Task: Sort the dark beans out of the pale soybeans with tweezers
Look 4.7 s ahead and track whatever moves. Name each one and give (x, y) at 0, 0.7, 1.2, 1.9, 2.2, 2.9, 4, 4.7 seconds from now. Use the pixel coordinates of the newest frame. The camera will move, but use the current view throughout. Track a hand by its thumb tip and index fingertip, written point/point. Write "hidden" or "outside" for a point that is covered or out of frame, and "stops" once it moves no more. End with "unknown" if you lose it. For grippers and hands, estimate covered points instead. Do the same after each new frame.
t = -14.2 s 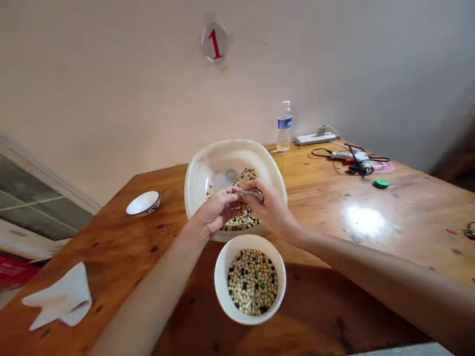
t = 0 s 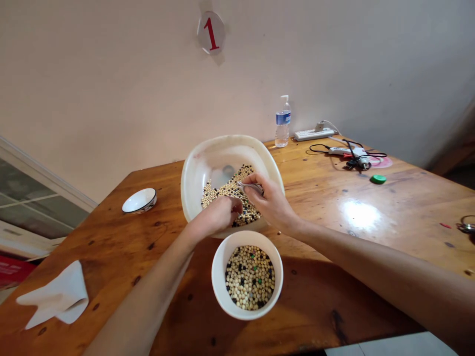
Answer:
metal tweezers: (250, 186) (250, 186) (250, 186) (251, 183) (250, 186) (251, 185) (256, 199) (258, 200)
left hand: (233, 215)/(239, 219) (235, 217)/(239, 222) (238, 215)/(242, 221) (241, 194)/(238, 188) (242, 191)/(238, 189) (241, 231)/(243, 235) (248, 202)/(248, 201) (232, 214)/(234, 217)
right hand: (247, 188)/(244, 188) (246, 188)/(243, 188) (245, 188)/(242, 188) (247, 187)/(243, 186) (247, 188)/(242, 188) (246, 187)/(243, 186) (254, 201)/(250, 200) (252, 202)/(252, 200)

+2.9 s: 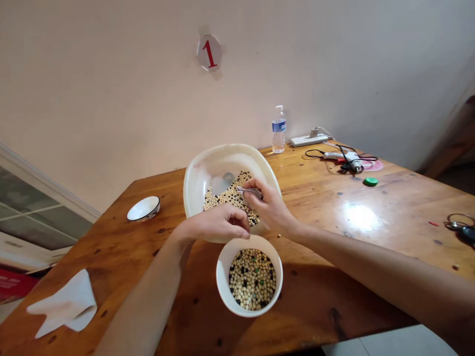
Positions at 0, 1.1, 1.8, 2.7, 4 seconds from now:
metal tweezers: (250, 191) (256, 203) (257, 204) (256, 206) (259, 202)
left hand: (242, 234)/(245, 238) (248, 206)/(248, 206) (233, 218)/(236, 221) (238, 217)/(238, 219) (250, 210)/(250, 210)
right hand: (246, 193)/(243, 192) (253, 206)/(250, 204) (252, 206)/(251, 205) (252, 208)/(251, 206) (255, 204)/(252, 204)

